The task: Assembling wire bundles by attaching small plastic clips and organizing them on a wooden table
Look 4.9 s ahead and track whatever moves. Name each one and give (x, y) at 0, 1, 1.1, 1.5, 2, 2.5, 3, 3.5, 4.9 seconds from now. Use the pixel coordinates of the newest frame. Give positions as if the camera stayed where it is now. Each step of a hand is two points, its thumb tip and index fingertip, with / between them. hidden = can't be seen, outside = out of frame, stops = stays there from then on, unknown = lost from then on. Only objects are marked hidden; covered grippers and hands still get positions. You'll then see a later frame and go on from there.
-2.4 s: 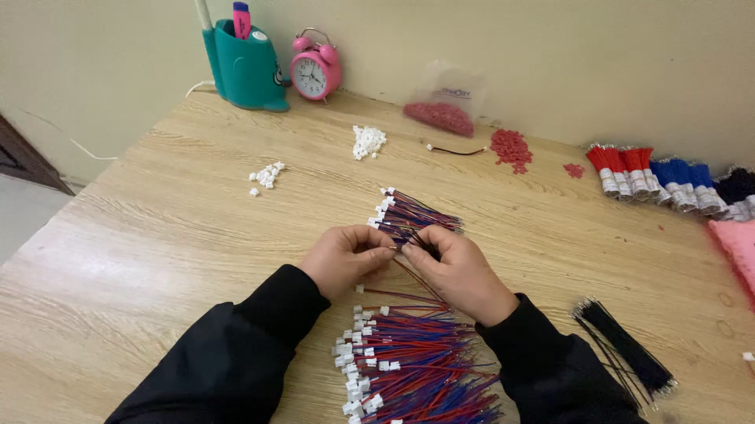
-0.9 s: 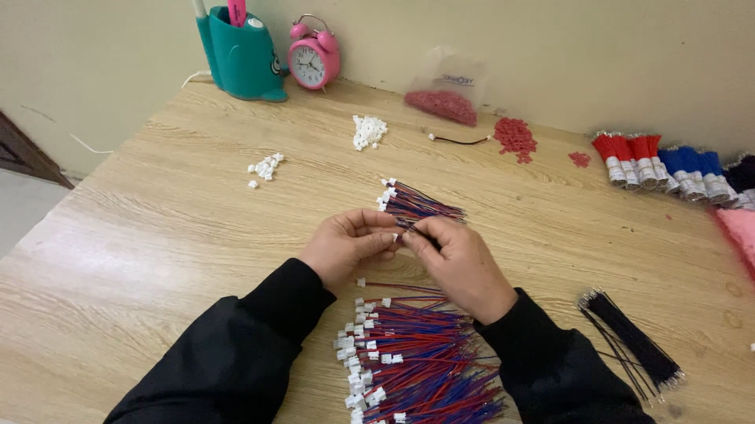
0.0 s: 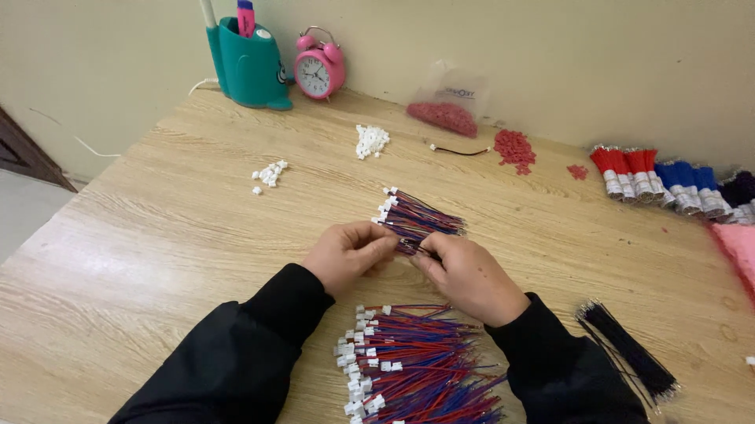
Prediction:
few thin black wires: (423, 251) (431, 247) (431, 247) (428, 250) (430, 244) (427, 247) (429, 248) (425, 249) (437, 258)
red and blue wires with white connector: (418, 306) (418, 306) (418, 306) (418, 306) (418, 306) (418, 306) (418, 306) (418, 306) (424, 279)
right hand: (418, 260)/(422, 255) (417, 250)/(417, 247) (416, 251)/(415, 247) (412, 253)/(411, 251) (415, 245)/(416, 248) (413, 248)/(415, 248) (414, 250)/(416, 251) (410, 250)/(411, 254) (432, 268)/(437, 266)

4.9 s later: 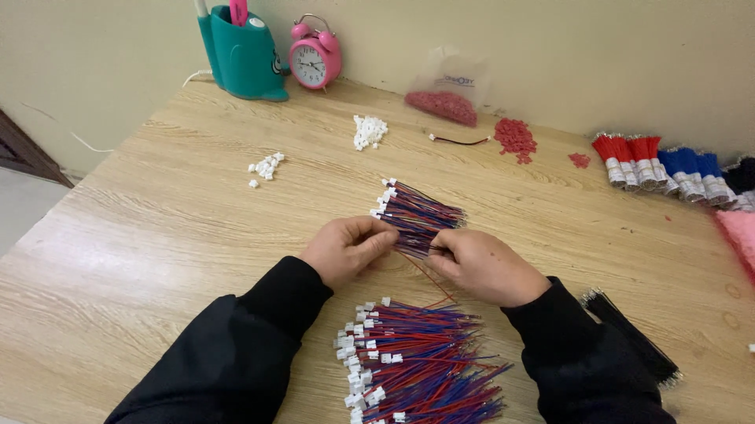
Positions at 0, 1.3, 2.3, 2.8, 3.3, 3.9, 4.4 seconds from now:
few thin black wires: (435, 249) (431, 236) (427, 237) (422, 241) (411, 285) (426, 258) (424, 243)
red and blue wires with white connector: (422, 270) (416, 257) (413, 253) (408, 249) (414, 248) hidden hidden
red and blue wires with white connector: hidden hidden hidden (417, 307) (415, 309) (431, 284) (420, 266)
left hand: (393, 239)/(396, 237) (389, 243)/(395, 229) (392, 240)/(394, 226) (394, 242)/(395, 230) (382, 235)/(384, 219) (400, 264)/(406, 250) (391, 235)/(395, 231)
right hand: (430, 258)/(435, 256) (416, 241)/(415, 243) (412, 239)/(414, 246) (409, 244)/(406, 245) (404, 301)/(416, 297) (417, 266)/(415, 266) (415, 246)/(413, 250)

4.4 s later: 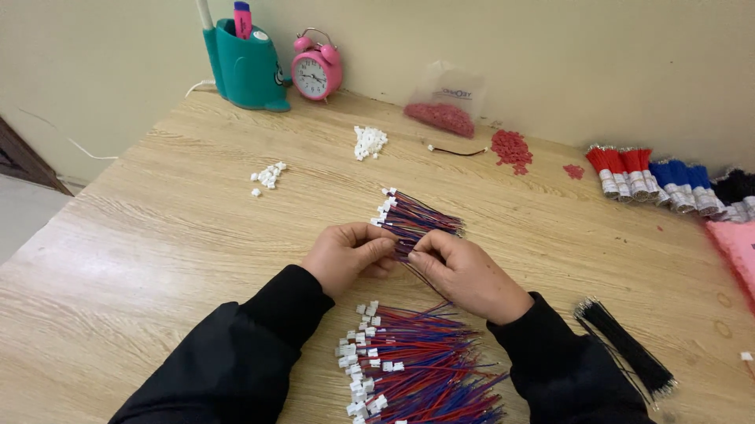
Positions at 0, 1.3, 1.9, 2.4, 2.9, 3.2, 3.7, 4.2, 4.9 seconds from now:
red and blue wires with white connector: (420, 274) (411, 264) (404, 252) (421, 258) hidden hidden hidden hidden hidden
red and blue wires with white connector: hidden hidden hidden (403, 307) (414, 272) (414, 271) (416, 269) (410, 265) (406, 262)
right hand: (416, 255)/(413, 259) (407, 253)/(408, 255) (412, 245)/(403, 248) (394, 303)/(403, 302) (417, 262)/(412, 257) (409, 255)/(401, 253) (417, 249)/(409, 247) (414, 255)/(409, 257) (410, 254)/(410, 257)

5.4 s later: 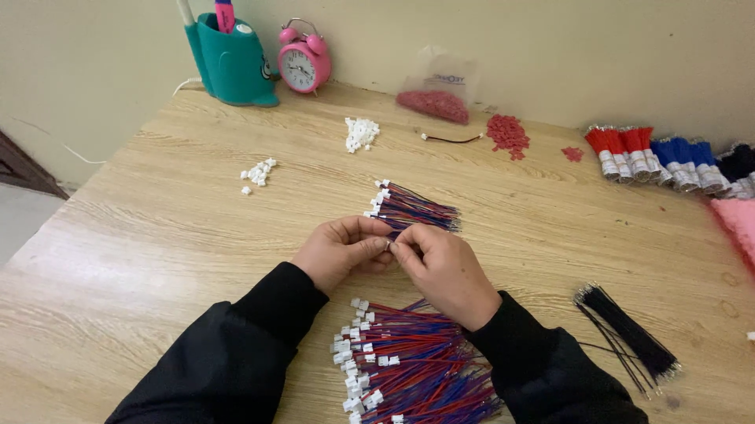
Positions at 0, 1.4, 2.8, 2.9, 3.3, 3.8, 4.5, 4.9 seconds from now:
small bunch of black wires: (616, 346) (616, 346) (608, 337) (611, 335) (615, 344) (607, 344) (600, 351) (596, 350)
red and blue wires with white connector: (400, 256) (422, 237) hidden hidden hidden hidden hidden hidden
left hand: (386, 244)/(389, 231) (467, 403)/(471, 300) (424, 267)/(428, 259) (418, 265)/(434, 255) (415, 270)/(435, 260) (399, 264)/(411, 248) (404, 269)/(409, 253) (397, 266)/(408, 245)
right hand: (397, 245)/(395, 248) (427, 240)/(431, 239) (612, 334)/(610, 325) (613, 340)/(610, 329) (602, 349)/(609, 340) (590, 350)/(611, 337) (604, 348)/(606, 356) (597, 350)/(611, 352)

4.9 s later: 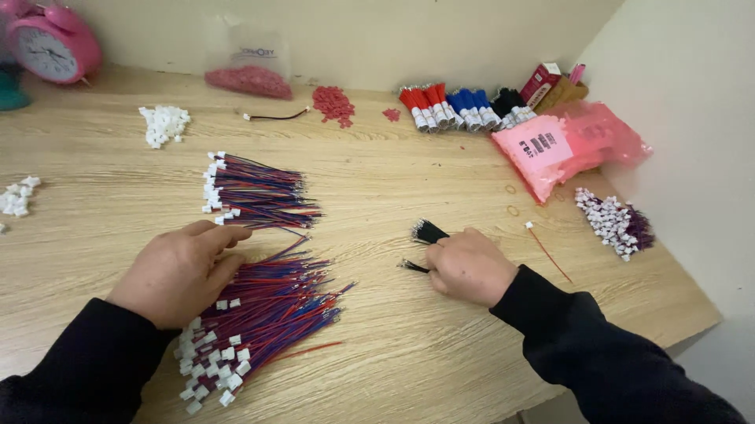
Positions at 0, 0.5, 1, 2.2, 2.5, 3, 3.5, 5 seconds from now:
small bunch of black wires: (433, 272) (421, 284) (420, 288) (420, 301) (420, 301) (420, 301) (420, 302) (393, 227)
right hand: (435, 272)/(445, 269) (423, 286)/(433, 287) (419, 291)/(435, 271) (432, 300)/(443, 289) (431, 298)/(448, 288) (420, 271)/(434, 272) (416, 289)/(430, 286) (385, 226)/(379, 225)

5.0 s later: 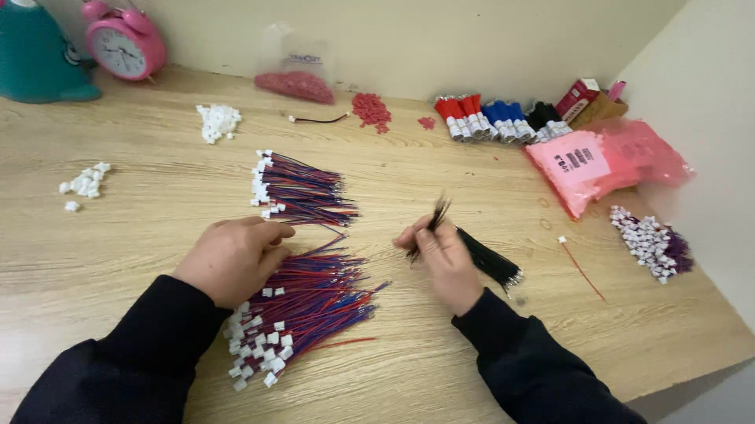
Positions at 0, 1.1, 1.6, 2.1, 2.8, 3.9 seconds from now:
small bunch of black wires: (428, 231) (290, 202) (314, 231) (324, 202) (330, 208) (305, 251)
left hand: (285, 251)/(290, 236) (252, 211)/(257, 202) (264, 254)/(265, 245) (262, 268)/(269, 265) (314, 253)/(308, 252) (272, 265)/(272, 258)
right hand: (421, 230)/(415, 228) (285, 205)/(278, 206) (304, 247)/(304, 236) (312, 207)/(315, 213) (322, 220)/(335, 216) (296, 269)/(304, 265)

